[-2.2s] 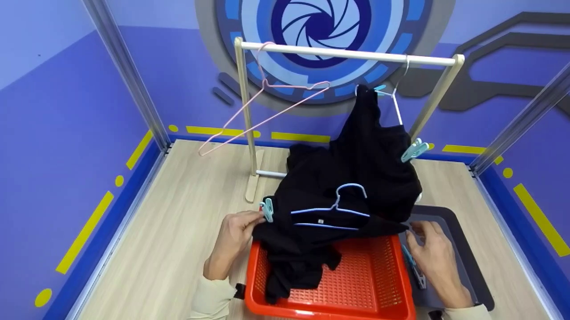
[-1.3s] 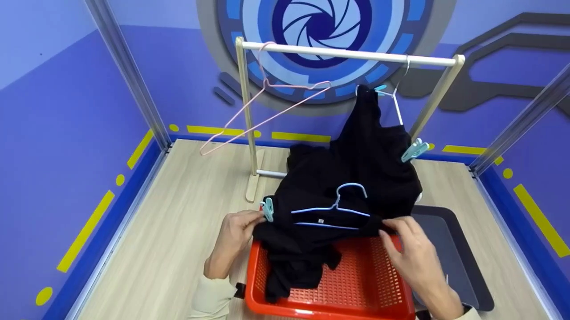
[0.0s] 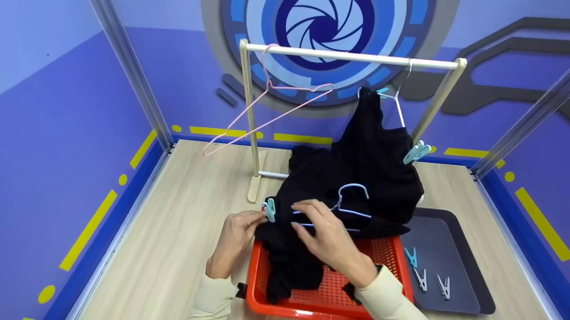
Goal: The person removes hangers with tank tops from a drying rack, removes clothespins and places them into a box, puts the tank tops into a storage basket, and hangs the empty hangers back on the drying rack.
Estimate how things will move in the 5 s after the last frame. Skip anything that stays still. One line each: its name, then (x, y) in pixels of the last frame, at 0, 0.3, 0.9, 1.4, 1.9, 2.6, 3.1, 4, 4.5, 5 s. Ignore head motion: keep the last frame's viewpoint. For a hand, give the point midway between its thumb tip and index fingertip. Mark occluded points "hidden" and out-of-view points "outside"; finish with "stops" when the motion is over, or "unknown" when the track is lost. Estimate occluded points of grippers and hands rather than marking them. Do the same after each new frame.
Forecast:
mint green clothespin: (270, 210) (270, 210) (269, 208) (268, 210) (265, 212) (281, 225) (298, 230) (348, 230) (388, 232) (418, 234)
black tank top: (313, 196) (316, 200) (315, 204) (315, 206) (315, 206) (314, 204) (314, 206) (314, 215) stops
right hand: (296, 218) (280, 211) (271, 209) (268, 212) (267, 217) (280, 228) (296, 233) (348, 234) (387, 235) (419, 236)

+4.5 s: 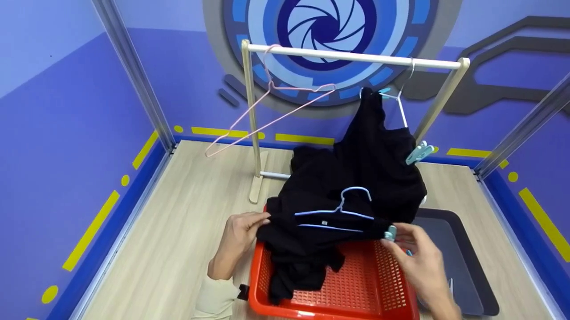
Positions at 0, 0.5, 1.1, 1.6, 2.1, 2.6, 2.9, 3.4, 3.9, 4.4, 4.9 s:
mint green clothespin: (391, 233) (421, 235) (442, 243) (437, 249) (434, 250) (431, 249) (435, 253) (444, 263) stops
right hand: (390, 236) (422, 237) (444, 246) (443, 254) (442, 258) (441, 251) (422, 237) (386, 224) (379, 225) (382, 225) (387, 225)

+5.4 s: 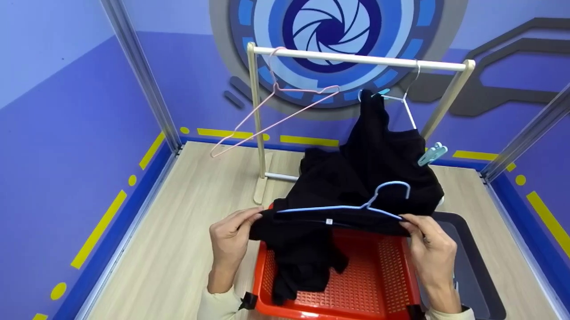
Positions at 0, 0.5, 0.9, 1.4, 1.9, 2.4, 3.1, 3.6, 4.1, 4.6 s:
light blue hanger: (358, 209) (365, 203) (368, 199) (360, 200) (344, 215) (340, 222) (328, 226) (303, 219) (278, 190) (260, 188)
left hand: (264, 215) (260, 211) (259, 212) (280, 224) (309, 251) (288, 224) (289, 229) (262, 225) (244, 222) (247, 225)
right hand: (404, 221) (413, 218) (418, 217) (407, 218) (395, 224) (387, 227) (385, 231) (399, 228) (393, 230) (370, 239)

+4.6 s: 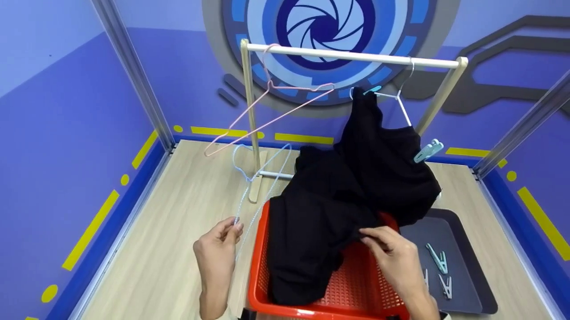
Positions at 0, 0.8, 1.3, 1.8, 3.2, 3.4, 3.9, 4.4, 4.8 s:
light blue hanger: (255, 187) (256, 192) (261, 192) (262, 191) (266, 193) stops
black tank top: (315, 222) (315, 222) (315, 222) (313, 222) (310, 224) (310, 221) (313, 226) (308, 222) (302, 233)
left hand: (242, 224) (247, 228) (251, 229) (253, 231) stops
right hand: (365, 236) (349, 246) (342, 249) (332, 248) (324, 201) (329, 190) (340, 189) (307, 251) (300, 237)

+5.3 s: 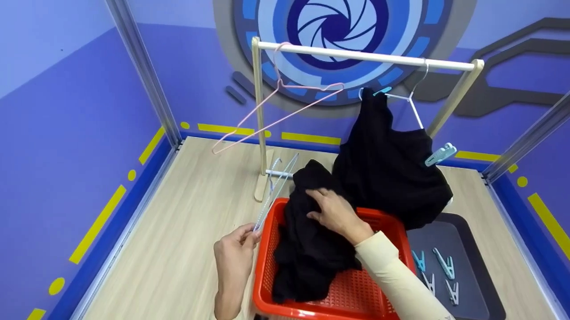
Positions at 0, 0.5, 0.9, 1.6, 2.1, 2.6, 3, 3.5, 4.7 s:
black tank top: (312, 236) (312, 234) (314, 232) (312, 242) (308, 251) (317, 255) (318, 255) (312, 268) (317, 261)
right hand: (311, 205) (317, 201) (323, 193) (323, 233) (315, 259) (316, 206) (321, 205) (310, 242) (413, 256)

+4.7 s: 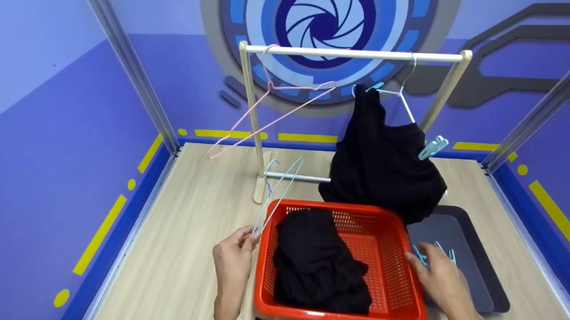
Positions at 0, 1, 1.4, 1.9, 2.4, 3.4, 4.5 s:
light blue hanger: (275, 193) (278, 180) (274, 146) (283, 120) (282, 89) (282, 93) (282, 96)
left hand: (262, 233) (261, 218) (256, 183) (263, 152) (266, 122) (269, 124) (257, 121)

